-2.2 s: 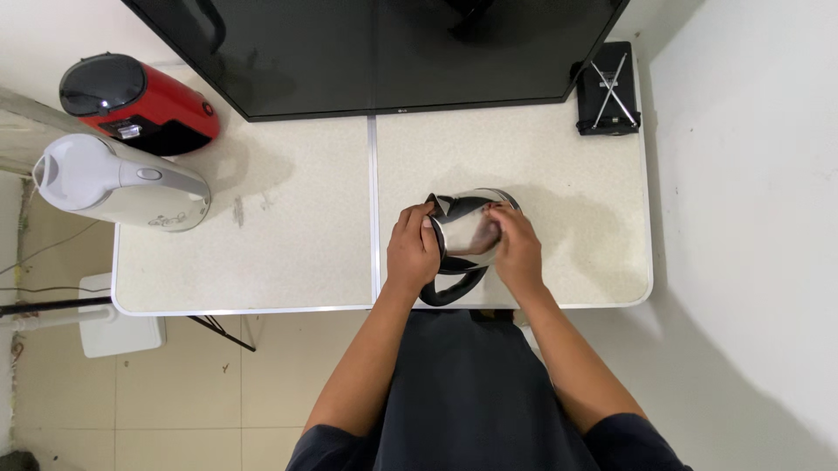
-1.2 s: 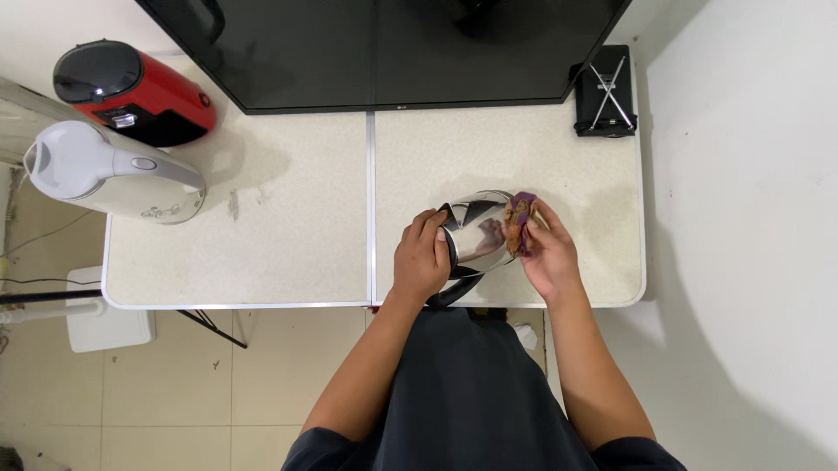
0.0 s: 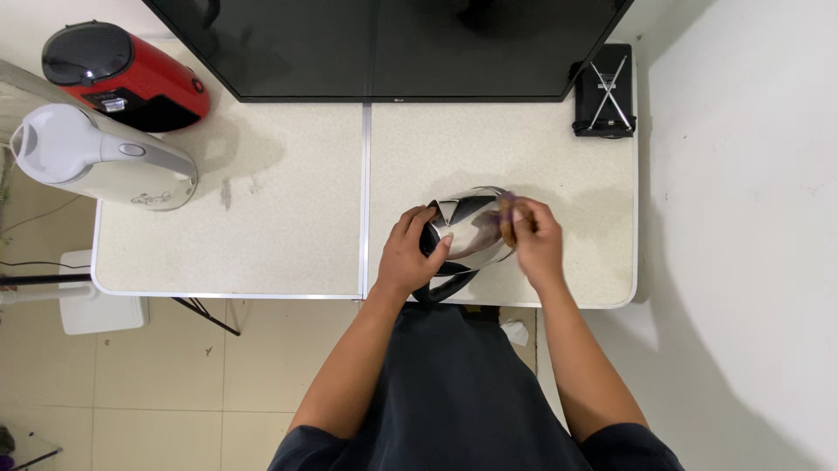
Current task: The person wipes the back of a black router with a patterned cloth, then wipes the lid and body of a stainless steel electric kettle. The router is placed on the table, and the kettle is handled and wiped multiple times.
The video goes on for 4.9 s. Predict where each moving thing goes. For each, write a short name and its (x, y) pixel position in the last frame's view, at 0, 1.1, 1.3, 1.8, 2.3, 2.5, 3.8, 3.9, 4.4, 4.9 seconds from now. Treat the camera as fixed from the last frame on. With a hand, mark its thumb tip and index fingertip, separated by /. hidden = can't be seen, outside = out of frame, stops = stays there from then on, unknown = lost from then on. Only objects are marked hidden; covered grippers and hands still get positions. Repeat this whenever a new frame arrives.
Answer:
stainless steel electric kettle: (466, 234) (402, 208) stops
patterned batik cloth: (512, 217) (488, 236) (470, 229) (459, 249) (443, 258) (434, 259) (390, 313) (398, 311) (418, 297) (414, 292)
left hand: (449, 238)/(432, 208) (468, 231)/(472, 220) (446, 226)/(435, 222) (451, 251)/(441, 221) (421, 260)/(415, 234) (409, 266)/(407, 250) (387, 287)/(397, 275) (390, 286)/(394, 274) (365, 249)/(391, 272) (376, 265)/(387, 242)
right hand: (516, 214)/(515, 203) (487, 246)/(496, 211) (495, 253)/(512, 196) (476, 253)/(469, 239) (457, 274)/(458, 262) (442, 286)/(443, 274) (398, 317)/(397, 295) (407, 303)/(406, 304) (431, 292)/(421, 282) (457, 292)/(443, 281)

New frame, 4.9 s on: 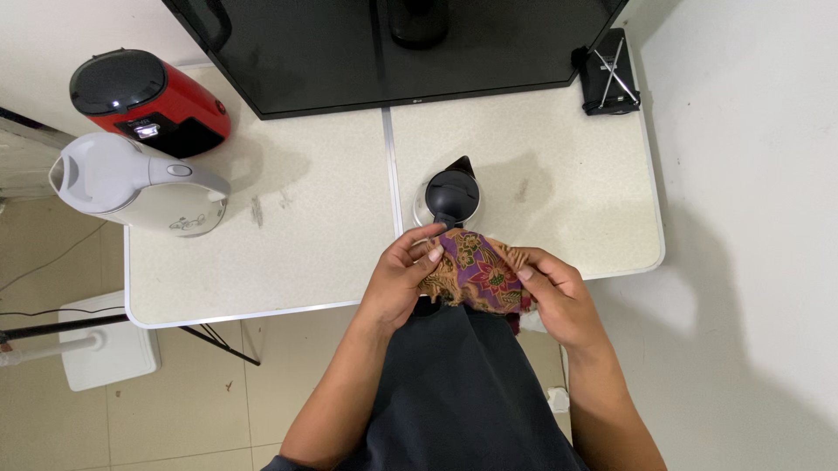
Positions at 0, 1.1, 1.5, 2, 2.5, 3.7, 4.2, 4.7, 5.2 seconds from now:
patterned batik cloth: (478, 273) (566, 259) (582, 224) (539, 219) (542, 222) (519, 211) (538, 239) (529, 228) (536, 236)
left hand: (439, 251)/(444, 229) (525, 237)/(534, 211) (533, 209)/(534, 203) (523, 196)/(521, 177) (518, 226)/(491, 176) (492, 215)/(480, 175) (485, 220)/(507, 199) (471, 211)/(493, 224) (532, 198)/(534, 181)
right hand: (522, 267)/(503, 260) (587, 264)/(599, 268) (620, 218)/(613, 211) (556, 218)/(543, 212) (556, 220)/(551, 178) (543, 211)/(552, 156) (570, 225)/(588, 236) (573, 233)/(590, 245) (581, 237)/(598, 254)

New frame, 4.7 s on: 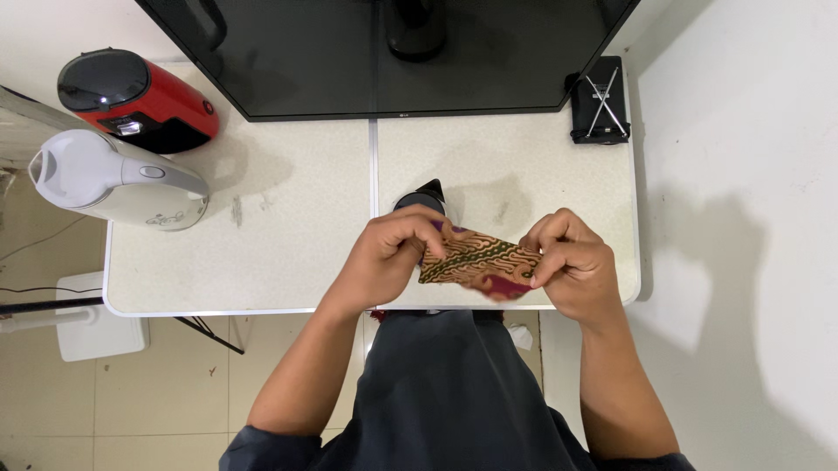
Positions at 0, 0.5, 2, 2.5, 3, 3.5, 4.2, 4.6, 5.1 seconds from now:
stainless steel electric kettle: (420, 203) (420, 203) (420, 203) (420, 203) (420, 203) (420, 203) (432, 222) (458, 227) (459, 233)
patterned batik cloth: (479, 262) (483, 271) (490, 226) (502, 254) (509, 251) (505, 242) (544, 247) (520, 219) (480, 224)
left hand: (424, 239)/(440, 255) (474, 236)/(486, 216) (476, 270)/(461, 244) (489, 270)/(490, 241) (490, 262)/(490, 234) (478, 261)/(461, 221) (445, 241)/(423, 191) (445, 233)/(415, 194) (454, 280)/(430, 211)
right hand: (526, 270)/(537, 286) (531, 275)/(543, 295) (496, 265)/(503, 230) (529, 247)/(519, 236) (511, 255)/(522, 227) (522, 247)/(505, 234) (567, 248)/(554, 226) (521, 228)/(522, 209) (479, 241)/(471, 219)

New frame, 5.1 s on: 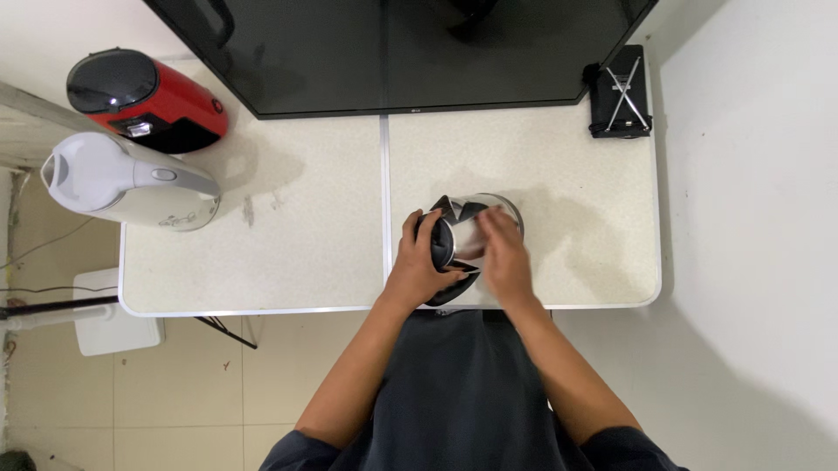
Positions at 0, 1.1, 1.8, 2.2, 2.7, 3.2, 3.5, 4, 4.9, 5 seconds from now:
stainless steel electric kettle: (469, 235) (453, 247) (453, 250) (454, 248) (458, 233) (454, 223) (449, 220) (449, 224) (453, 241) (453, 243)
patterned batik cloth: (488, 222) (486, 228) (486, 218) (495, 225) (462, 232) (473, 226) (458, 235) (493, 211) (474, 200) (476, 200)
left hand: (464, 280)/(437, 211) (452, 296)/(439, 229) (452, 294)/(440, 229) (452, 296)/(443, 226) (455, 276)/(429, 201) (452, 262)/(413, 192) (453, 251)/(405, 187) (452, 255)/(410, 187) (450, 278)/(439, 200) (448, 281)/(442, 203)
right hand: (489, 240)/(479, 217) (495, 235)/(482, 216) (494, 228)/(481, 210) (500, 237)/(489, 218) (477, 247)/(463, 227) (480, 242)/(475, 221) (469, 250)/(458, 226) (491, 227)/(488, 204) (488, 204)/(472, 193) (487, 205)/(474, 194)

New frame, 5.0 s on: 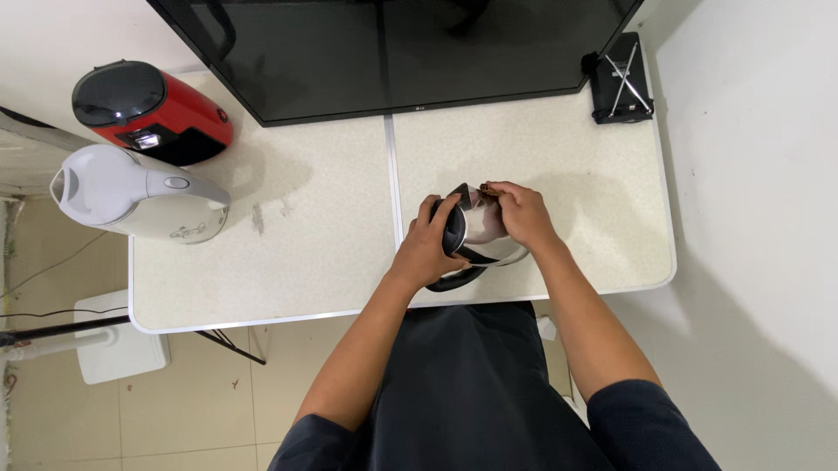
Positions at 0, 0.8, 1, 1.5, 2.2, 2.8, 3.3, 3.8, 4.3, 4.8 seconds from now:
stainless steel electric kettle: (477, 232) (480, 228) (482, 229) (485, 223) (483, 218) (483, 219) (482, 219) (477, 217) (471, 214) (459, 211)
patterned batik cloth: (490, 192) (479, 217) (512, 206) (509, 212) (497, 217) (511, 221) (503, 222) (468, 234) (491, 225) (486, 234)
left hand: (467, 273)/(458, 195) (482, 270)/(449, 200) (474, 237)/(448, 200) (460, 214)/(449, 196) (452, 210)/(446, 196) (454, 210)/(447, 194) (454, 209)/(448, 194) (437, 207)/(435, 195) (423, 205)/(422, 192) (398, 210)/(403, 202)
right hand: (501, 196)/(487, 187) (493, 234)/(481, 214) (518, 215)/(509, 197) (513, 225)/(505, 205) (503, 236)/(495, 211) (518, 232)/(508, 207) (515, 231)/(504, 210) (475, 256)/(463, 238) (484, 243)/(478, 225) (489, 252)/(482, 233)

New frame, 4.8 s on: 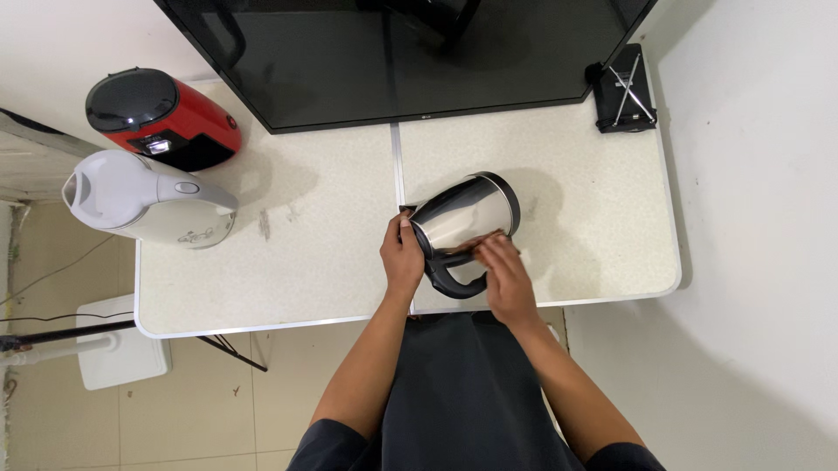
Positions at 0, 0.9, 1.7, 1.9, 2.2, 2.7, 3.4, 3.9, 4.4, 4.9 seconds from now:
stainless steel electric kettle: (463, 221) (474, 222) (475, 216) (477, 216) (483, 211) (488, 222) (494, 230) (496, 230) (499, 235) (503, 239)
patterned batik cloth: (491, 243) (461, 264) (514, 237) (511, 225) (520, 219) (519, 225) (521, 217) (494, 232) (516, 215) (522, 213)
left hand: (404, 220)/(409, 211) (420, 222)/(419, 214) (417, 208)/(416, 201) (421, 206)/(420, 200) (444, 207)/(429, 201) (471, 220)/(449, 194) (482, 242)/(461, 206) (494, 251)/(463, 207) (498, 265)/(474, 212) (501, 274)/(485, 221)
right hand: (494, 261)/(487, 243) (471, 283)/(459, 267) (524, 249)/(520, 228) (517, 243)/(518, 218) (519, 236)/(519, 212) (521, 243)/(512, 219) (523, 234)/(514, 212) (513, 237)/(497, 218) (521, 228)/(507, 208) (529, 222)/(516, 205)

